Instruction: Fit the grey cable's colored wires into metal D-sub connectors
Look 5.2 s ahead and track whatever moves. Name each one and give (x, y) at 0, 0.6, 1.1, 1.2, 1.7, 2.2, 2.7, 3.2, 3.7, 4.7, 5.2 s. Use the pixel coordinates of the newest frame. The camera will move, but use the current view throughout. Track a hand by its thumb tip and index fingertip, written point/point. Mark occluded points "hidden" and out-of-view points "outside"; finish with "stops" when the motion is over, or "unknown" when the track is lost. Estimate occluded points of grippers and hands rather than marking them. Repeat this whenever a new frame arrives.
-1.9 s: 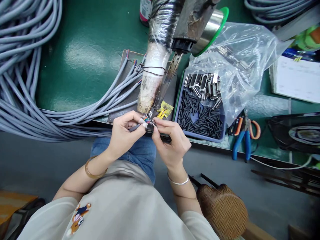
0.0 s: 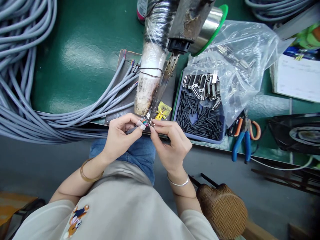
grey cable with metal D-sub connector: (140, 125) (140, 123) (140, 126) (142, 131) (141, 145) (134, 156) (135, 161) (135, 160) (136, 155) (125, 137) (139, 147)
thin silver solder wire: hidden hidden hidden (166, 120) (166, 128) (195, 141) (175, 123) (200, 131) (188, 115) (180, 116) (176, 116)
left hand: (148, 127)/(143, 128) (148, 128)/(143, 128) (145, 130)/(143, 131) (146, 135)/(144, 136) (146, 149)/(143, 149) (135, 136)/(142, 138) (131, 146)/(145, 137) (138, 163)/(143, 130) (139, 162)/(147, 141) (134, 139)/(132, 138) (148, 151)/(144, 149)
right hand: (153, 128)/(152, 133) (152, 127)/(153, 131) (153, 129)/(153, 133) (156, 132)/(154, 133) (151, 152)/(151, 154) (161, 203)/(158, 188) (138, 159)/(142, 165) (154, 160)/(155, 154) (140, 156)/(142, 157) (199, 113)/(198, 115) (167, 144)/(163, 146)

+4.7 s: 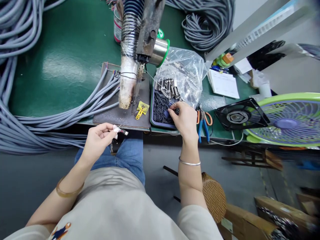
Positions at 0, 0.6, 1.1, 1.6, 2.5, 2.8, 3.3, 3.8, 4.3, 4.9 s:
grey cable with metal D-sub connector: (114, 130) (127, 135) (129, 139) (118, 130) (125, 117) (125, 116) (125, 117) (126, 117) (127, 121) (125, 128)
left hand: (122, 131)/(120, 131) (134, 137)/(131, 137) (136, 142)/(133, 137) (123, 128)/(124, 130) (131, 120)/(126, 120) (131, 118)/(126, 119) (131, 119)/(126, 120) (132, 120)/(127, 120) (134, 124)/(131, 123) (131, 127)/(130, 129)
right hand: (170, 109)/(169, 110) (148, 128)/(146, 131) (131, 135)/(139, 144) (138, 143)/(138, 136) (138, 121)/(138, 124) (137, 119)/(137, 122) (135, 120)/(135, 122) (135, 120)/(135, 123) (137, 123)/(137, 125) (138, 128)/(137, 130)

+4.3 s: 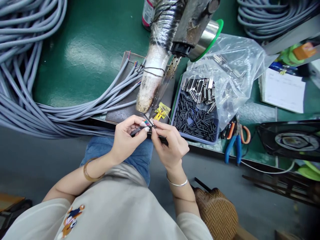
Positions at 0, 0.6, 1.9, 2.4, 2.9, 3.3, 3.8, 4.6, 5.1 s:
grey cable with metal D-sub connector: (142, 126) (138, 134) (122, 161) (122, 161) hidden hidden hidden hidden hidden
grey cable with colored wire ends: hidden hidden (103, 118) (125, 133) (140, 142) (141, 143) (136, 140) (141, 142) (142, 144)
thin silver solder wire: hidden hidden (242, 160) (186, 131) (162, 119) (163, 123) (160, 122) (160, 127) (159, 127)
left hand: (150, 130)/(146, 128) (145, 134)/(144, 135) (108, 130)/(112, 118) (134, 140)/(126, 133) (147, 142)/(146, 144) (145, 144)/(146, 145) (142, 140)/(139, 144) (147, 145)/(144, 146) (147, 149)/(147, 148)

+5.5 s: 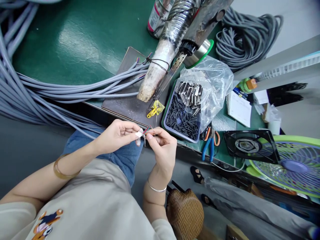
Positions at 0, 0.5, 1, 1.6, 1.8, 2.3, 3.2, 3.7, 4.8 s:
grey cable with colored wire ends: (138, 134) (140, 137) (139, 136) (139, 138) (139, 138) (139, 138) (140, 141) (139, 135) (135, 135)
left hand: (145, 138)/(144, 138) (146, 140)/(145, 141) (146, 139)/(144, 139) (142, 140)/(145, 141) (142, 140)/(145, 142) (143, 140)/(143, 142) (147, 144)/(141, 146) (144, 136)/(140, 143) (144, 136)/(133, 137)
right hand: (146, 134)/(143, 135) (144, 135)/(146, 136) (147, 133)/(147, 136) (148, 135)/(147, 135) (147, 135)/(147, 136) (148, 135)/(147, 137) (144, 137)/(145, 140) (156, 132)/(150, 135) (141, 135)/(139, 132)

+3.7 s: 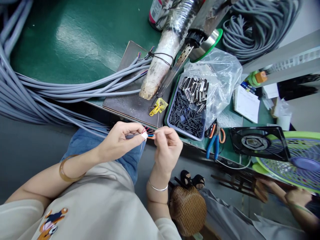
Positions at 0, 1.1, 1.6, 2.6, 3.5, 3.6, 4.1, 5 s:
grey cable with colored wire ends: (142, 135) (137, 134) (138, 135) (120, 136) (136, 126) (136, 127) (136, 128) (136, 131)
thin silver solder wire: (158, 118) (159, 118) (160, 119) (158, 126) (161, 118) (159, 117) stops
left hand: (147, 135)/(143, 143) (147, 136)/(136, 137) (147, 138)/(137, 139) (123, 136)/(120, 141) (145, 128)/(134, 130) (146, 128)/(136, 131) (145, 129)/(136, 130) (148, 134)/(136, 133)
right hand: (160, 131)/(153, 134) (144, 135)/(141, 131) (151, 133)/(147, 134) (131, 146)/(131, 141) (154, 129)/(150, 129) (143, 130)/(141, 128) (144, 130)/(142, 132) (145, 131)/(143, 136)

